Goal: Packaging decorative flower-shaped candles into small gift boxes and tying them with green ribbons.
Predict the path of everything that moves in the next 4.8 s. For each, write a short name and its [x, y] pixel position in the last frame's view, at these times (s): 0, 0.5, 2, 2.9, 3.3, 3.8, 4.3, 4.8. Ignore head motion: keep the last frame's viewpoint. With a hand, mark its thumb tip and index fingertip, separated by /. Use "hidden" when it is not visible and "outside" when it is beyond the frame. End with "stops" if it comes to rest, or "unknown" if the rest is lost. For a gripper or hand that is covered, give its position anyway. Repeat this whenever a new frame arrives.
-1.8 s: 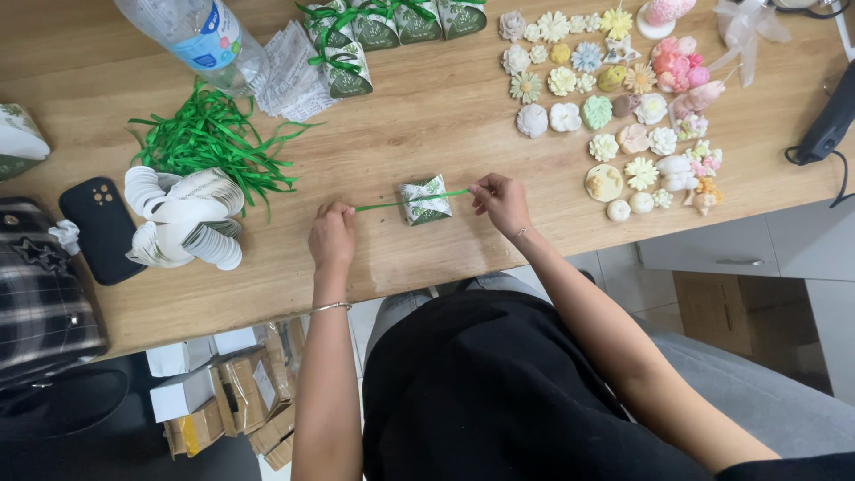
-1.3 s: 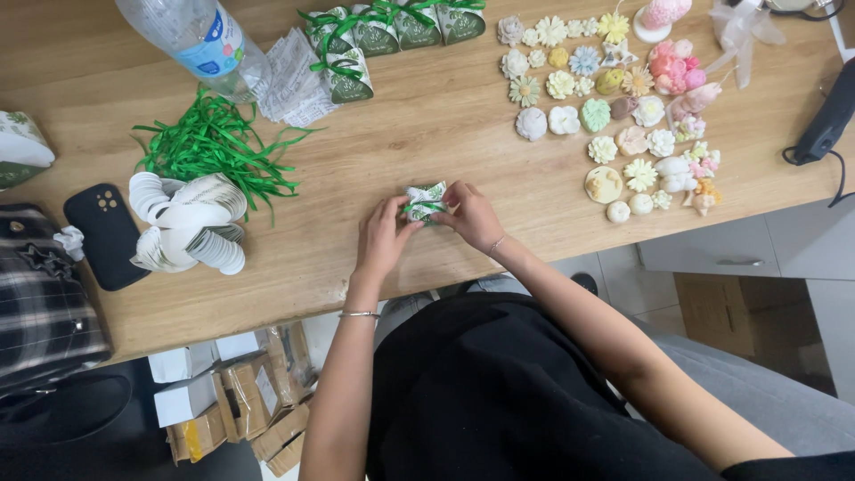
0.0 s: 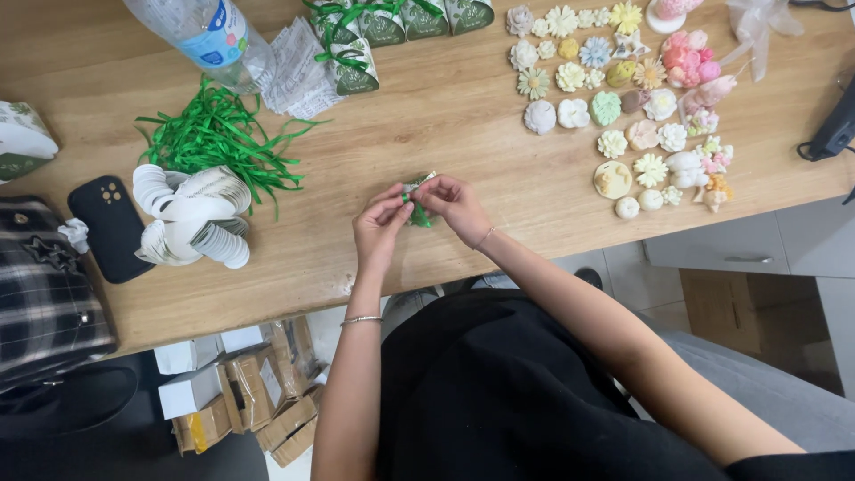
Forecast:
left hand: [406, 207]/[404, 199] [404, 205]/[401, 197] [402, 204]/[399, 203] [415, 217]/[407, 213] [412, 217]/[416, 216] [409, 222]/[407, 222] [397, 219]/[394, 221] [371, 252]/[376, 248]
right hand: [423, 195]/[419, 193] [417, 198]/[415, 192] [409, 207]/[409, 189] [425, 206]/[417, 193] [426, 221]/[425, 217] [431, 207]/[435, 206] [433, 200]/[438, 195] [422, 199]/[417, 194]

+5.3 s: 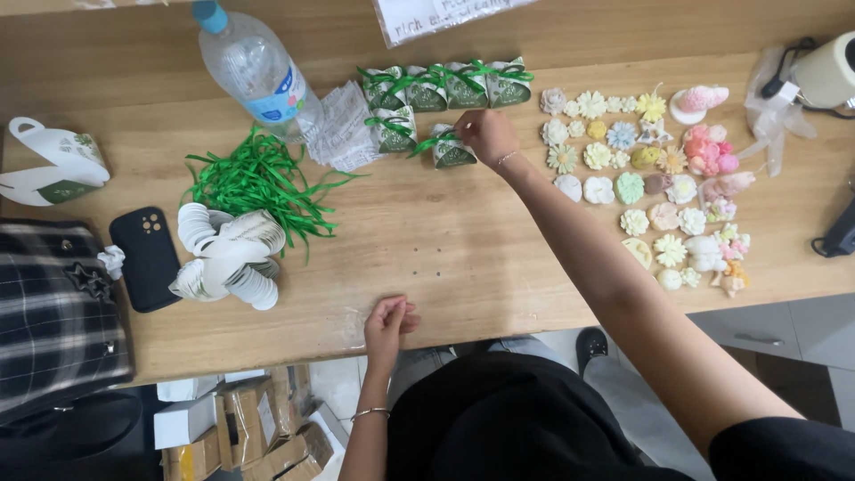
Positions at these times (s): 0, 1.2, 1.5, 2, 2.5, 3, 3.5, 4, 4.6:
green and white gift box: hidden [221, 255] [233, 265] [226, 294] [466, 278] [486, 276] [495, 281] stops
left hand: [400, 303]/[405, 299] [243, 269]/[222, 259] [248, 284]/[242, 292] [211, 289]/[206, 283] [483, 320]/[490, 309] [495, 327]/[499, 321] [383, 163]/[367, 142] [364, 124]/[360, 125] [364, 105]/[360, 106]
right hand: [466, 130]/[457, 131] [497, 232]/[495, 221] [506, 278]/[501, 271] [498, 292]/[493, 289] [504, 278]/[471, 288] [513, 288]/[519, 271] [538, 279]/[535, 273] [537, 281]/[533, 275] [540, 288]/[536, 284]

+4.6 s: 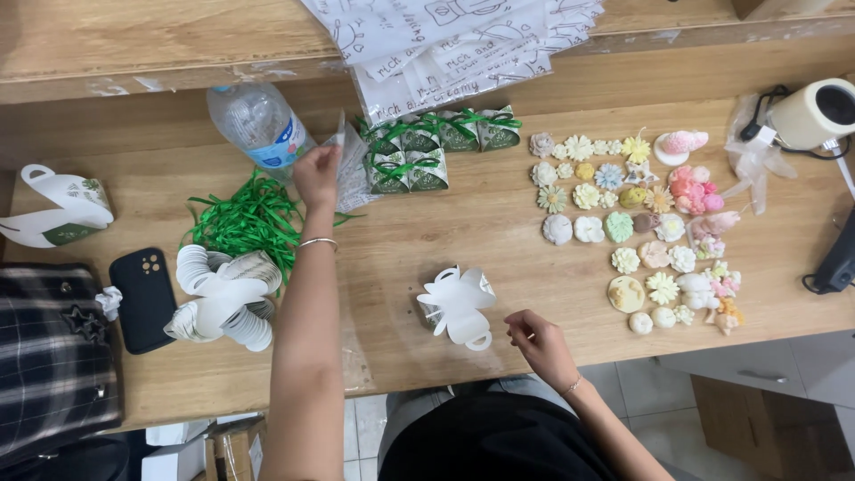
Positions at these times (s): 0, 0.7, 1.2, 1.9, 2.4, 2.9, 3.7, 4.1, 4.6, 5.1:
small printed plastic bag: [339, 147] [461, 274] [463, 334] [455, 294] [460, 344] [470, 308] [477, 319] [457, 339] [475, 313] [487, 346]
left hand: [343, 153]/[340, 154] [434, 272]/[451, 272] [419, 297]/[459, 304] [448, 309]/[459, 289] [476, 336]/[460, 295] [477, 332]/[466, 330] [464, 330]/[451, 315] [462, 337]/[462, 334] [480, 357]/[464, 328] [495, 375]/[498, 306]
right hand: [513, 327]/[510, 323] [459, 304]/[471, 267] [495, 335]/[479, 329] [503, 308]/[494, 297] [489, 319]/[495, 311] [481, 315]/[493, 287] [499, 327]/[514, 338] [477, 339]/[475, 328] [489, 347]/[465, 312] [502, 359]/[496, 337]

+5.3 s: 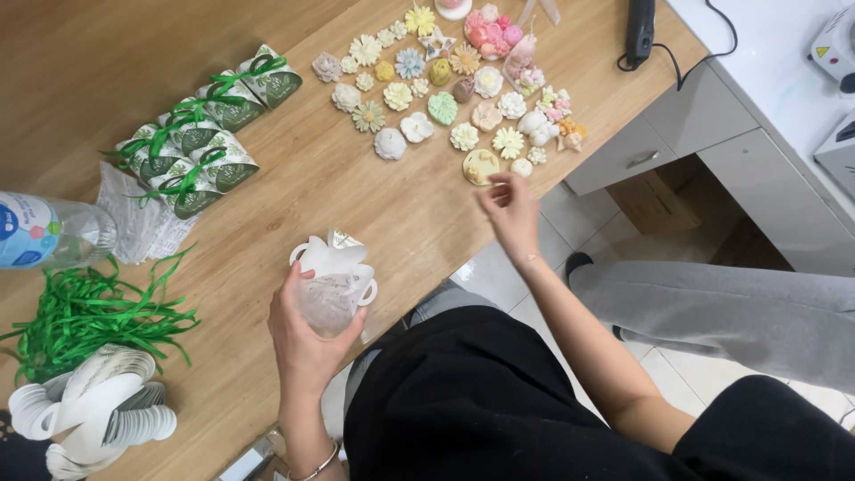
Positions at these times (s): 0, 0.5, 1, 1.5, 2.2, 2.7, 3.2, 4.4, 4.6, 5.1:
small printed plastic bag: [329, 301] [331, 305] [339, 306] [334, 317] [332, 322] [331, 326] [332, 325] [328, 329] [326, 329] [292, 314]
round white flower candle: [500, 192] [503, 185] [420, 160] [364, 177] [331, 194] [310, 207] [320, 205] [329, 194] [317, 201] [307, 235]
left hand: [363, 312]/[293, 262] [368, 315]/[292, 270] [370, 318]/[301, 277] [361, 326]/[294, 291] [358, 331]/[291, 300] [356, 333]/[291, 302] [356, 334]/[292, 301] [355, 337]/[275, 304] [353, 337]/[270, 305] [330, 323]/[215, 296]
right hand: [478, 191]/[490, 180] [489, 192]/[511, 184] [424, 180]/[423, 137] [374, 161]/[357, 158] [349, 176]/[323, 166] [332, 218]/[297, 178] [335, 225]/[300, 182] [349, 164]/[295, 157] [340, 188]/[299, 161] [318, 231]/[301, 216]

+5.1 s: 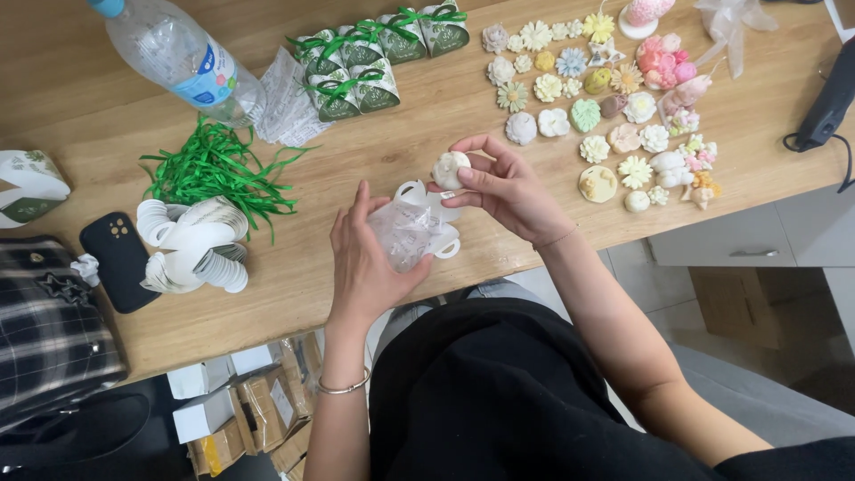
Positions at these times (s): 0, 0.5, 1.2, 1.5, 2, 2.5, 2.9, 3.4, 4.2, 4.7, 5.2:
small printed plastic bag: [406, 232] [418, 220] [424, 208] [411, 208] [420, 215] [424, 209] [424, 213] [422, 217] [434, 209] [448, 211] [451, 221]
round white flower candle: [450, 170] [438, 195] [439, 187] [443, 185] [430, 200] [430, 216] [432, 221] [436, 223] [447, 210] [454, 218] [461, 237]
left hand: [430, 257]/[358, 185] [428, 261]/[388, 160] [444, 246]/[396, 154] [376, 202]/[397, 189] [418, 214]/[419, 194] [424, 212]/[430, 195] [434, 216]/[428, 190] [417, 224]/[405, 205] [428, 216]/[378, 162] [418, 214]/[401, 199] [465, 262]/[456, 202]
right hand: [467, 169]/[456, 150] [450, 204]/[441, 174] [447, 199]/[446, 175] [456, 191]/[458, 170] [483, 171]/[438, 182] [456, 220]/[440, 203] [461, 218]/[456, 214] [466, 205]/[463, 210] [475, 191]/[468, 177] [485, 182]/[482, 181] [479, 183]/[481, 163]

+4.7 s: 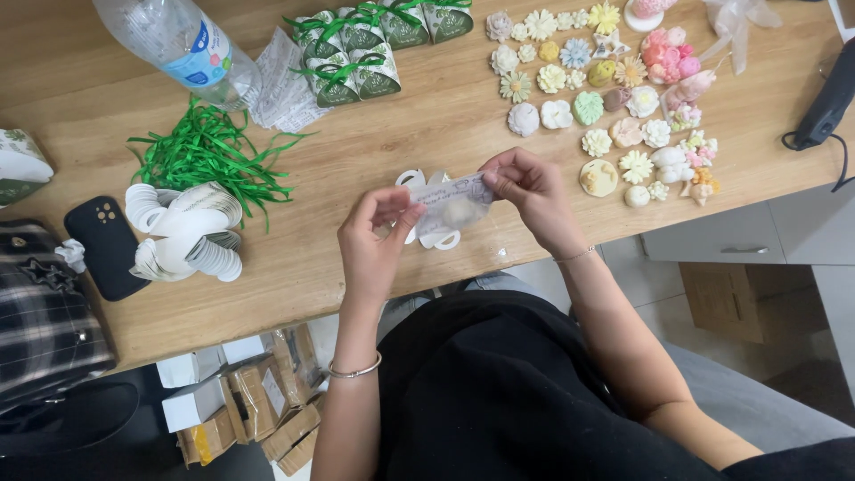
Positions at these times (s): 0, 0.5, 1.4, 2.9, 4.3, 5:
green and white gift box: [427, 211] [427, 211] [427, 211] [413, 218] [405, 218] [398, 204]
small printed plastic bag: [452, 206] [455, 216] [445, 232] [432, 220] hidden hidden
round white flower candle: [458, 212] [465, 232] [457, 233] hidden hidden hidden
left hand: [422, 208]/[404, 192] [469, 257]/[460, 197] [456, 247]/[435, 204] [414, 205]/[401, 185] [441, 247]/[393, 208] [396, 211]/[394, 182]
right hand: [491, 176]/[487, 175] [484, 178]/[487, 157] [474, 218]/[461, 222] [431, 213]/[429, 198] [428, 227]/[426, 218] [417, 202]/[408, 196]

